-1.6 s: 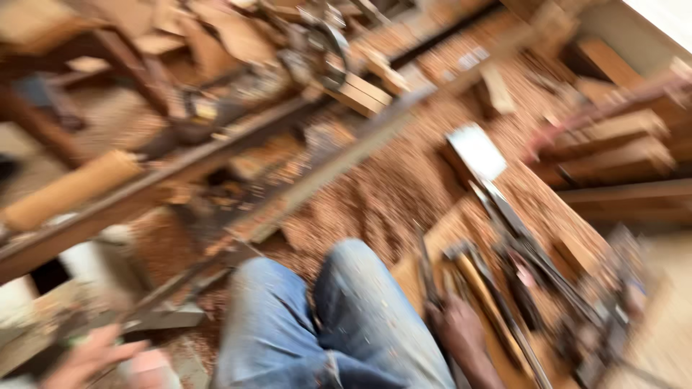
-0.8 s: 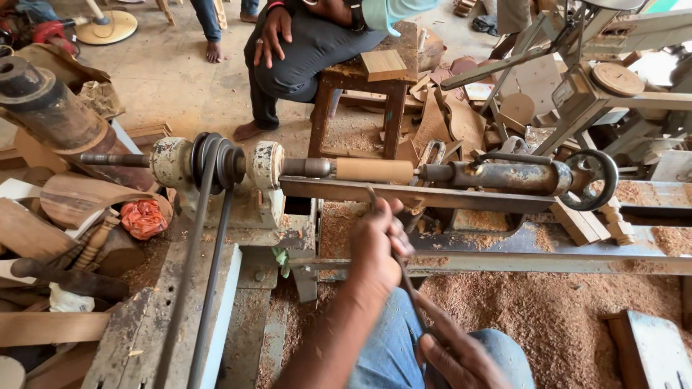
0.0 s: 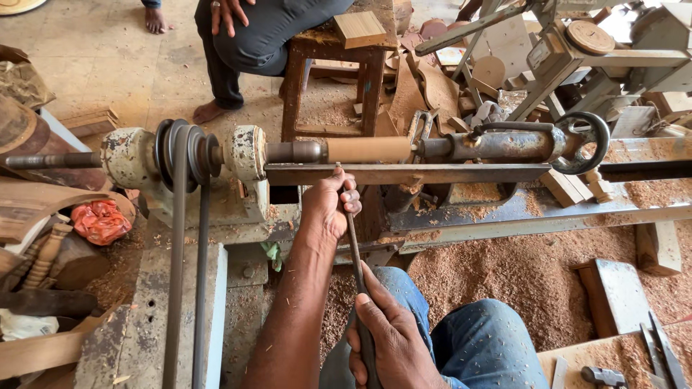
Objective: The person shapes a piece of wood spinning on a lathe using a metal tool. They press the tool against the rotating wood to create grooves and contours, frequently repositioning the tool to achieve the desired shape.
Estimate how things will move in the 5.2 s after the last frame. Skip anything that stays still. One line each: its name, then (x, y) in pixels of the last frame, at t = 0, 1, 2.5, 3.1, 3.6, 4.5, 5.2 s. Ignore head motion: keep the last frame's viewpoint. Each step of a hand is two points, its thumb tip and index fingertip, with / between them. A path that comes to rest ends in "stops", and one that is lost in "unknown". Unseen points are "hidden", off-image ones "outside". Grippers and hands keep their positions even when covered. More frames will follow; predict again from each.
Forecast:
metal turning chisel with dark handle: (359, 279) (360, 275) (359, 268) (361, 267) (362, 266) (362, 258) (362, 257)
right hand: (362, 299)/(361, 268) (362, 295)/(360, 262) (365, 290)/(361, 266) (367, 290)/(363, 265) (371, 287)/(364, 265) (369, 280)/(362, 257) (368, 278)/(361, 255)

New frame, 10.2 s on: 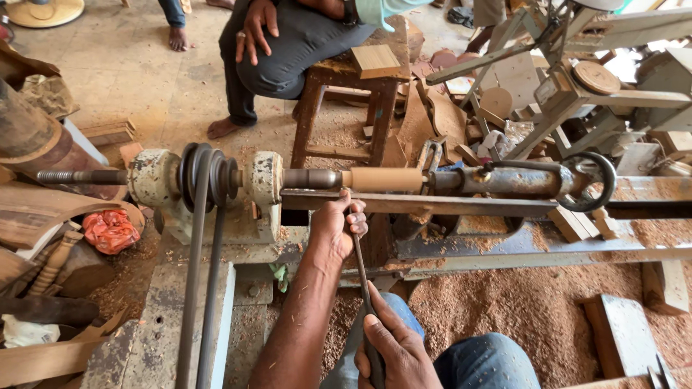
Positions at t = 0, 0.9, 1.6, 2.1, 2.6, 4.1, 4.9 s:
metal turning chisel with dark handle: (364, 289) (386, 290) (385, 282) (385, 284) (387, 284) (388, 282) (383, 286)
left hand: (346, 191)/(352, 197) (367, 194)/(380, 202) (367, 193)/(382, 202) (365, 195)/(381, 204) (369, 197)/(380, 204) (367, 191)/(373, 197) (362, 191)/(375, 202)
right hand: (373, 318)/(369, 291) (396, 323)/(387, 292) (398, 321)/(391, 293) (398, 317)/(390, 294) (398, 318)/(390, 289) (401, 308)/(391, 285) (394, 313)/(384, 286)

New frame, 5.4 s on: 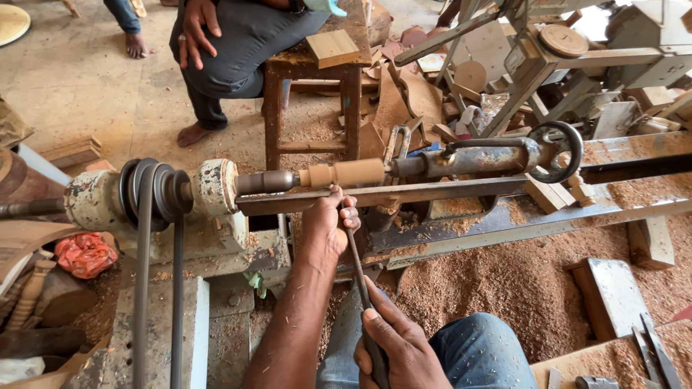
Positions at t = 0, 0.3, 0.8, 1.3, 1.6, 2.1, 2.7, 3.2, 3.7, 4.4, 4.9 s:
metal turning chisel with dark handle: (362, 285) (371, 287) (380, 289) (378, 288) (375, 288) (372, 275) (374, 277) (371, 276) (367, 272) (360, 289) (369, 285)
left hand: (338, 187)/(339, 191) (345, 193)/(351, 197) (352, 192)/(355, 193) (350, 190)/(353, 193) (348, 189)/(351, 192) (347, 176)/(351, 189) (346, 186)/(349, 187) (346, 183)/(348, 187) (345, 191)/(358, 199) (339, 199)/(351, 209) (343, 190)/(355, 195)
right hand: (369, 313)/(361, 284) (383, 317)/(374, 287) (389, 313)/(381, 289) (388, 313)/(380, 290) (385, 312)/(378, 289) (377, 302)/(369, 273) (383, 301)/(375, 278) (378, 306)/(371, 278) (426, 304)/(415, 283) (529, 141)/(560, 124) (391, 332)/(386, 301)

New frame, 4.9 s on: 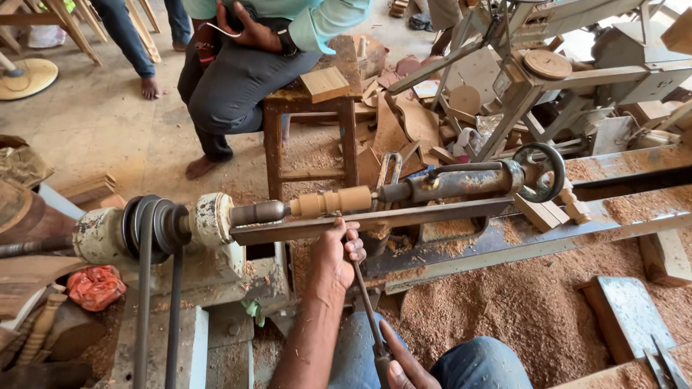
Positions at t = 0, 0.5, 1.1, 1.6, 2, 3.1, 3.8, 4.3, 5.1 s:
right hand: (394, 362)/(388, 330) (389, 360)/(383, 332) (382, 359)/(378, 325) (385, 362)/(375, 326) (387, 360)/(381, 323) (392, 356)/(381, 320) (385, 361)/(375, 325) stops

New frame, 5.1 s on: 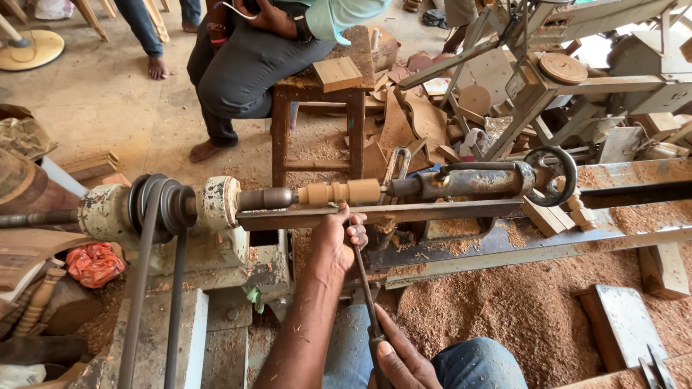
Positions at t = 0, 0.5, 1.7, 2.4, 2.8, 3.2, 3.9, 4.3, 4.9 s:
metal turning chisel with dark handle: (369, 299) (392, 303) (389, 304) (391, 304) (393, 303) (391, 303) stops
left hand: (345, 208)/(354, 212) (367, 208)/(377, 215) (364, 206)/(366, 211) stops
right hand: (384, 348)/(378, 313) (411, 354)/(402, 322) (405, 351)/(397, 319) (410, 347)/(402, 318) (415, 349)/(402, 318) (414, 346)/(402, 313) (409, 340)/(400, 311) (409, 342)/(400, 310) (406, 337)/(395, 307)

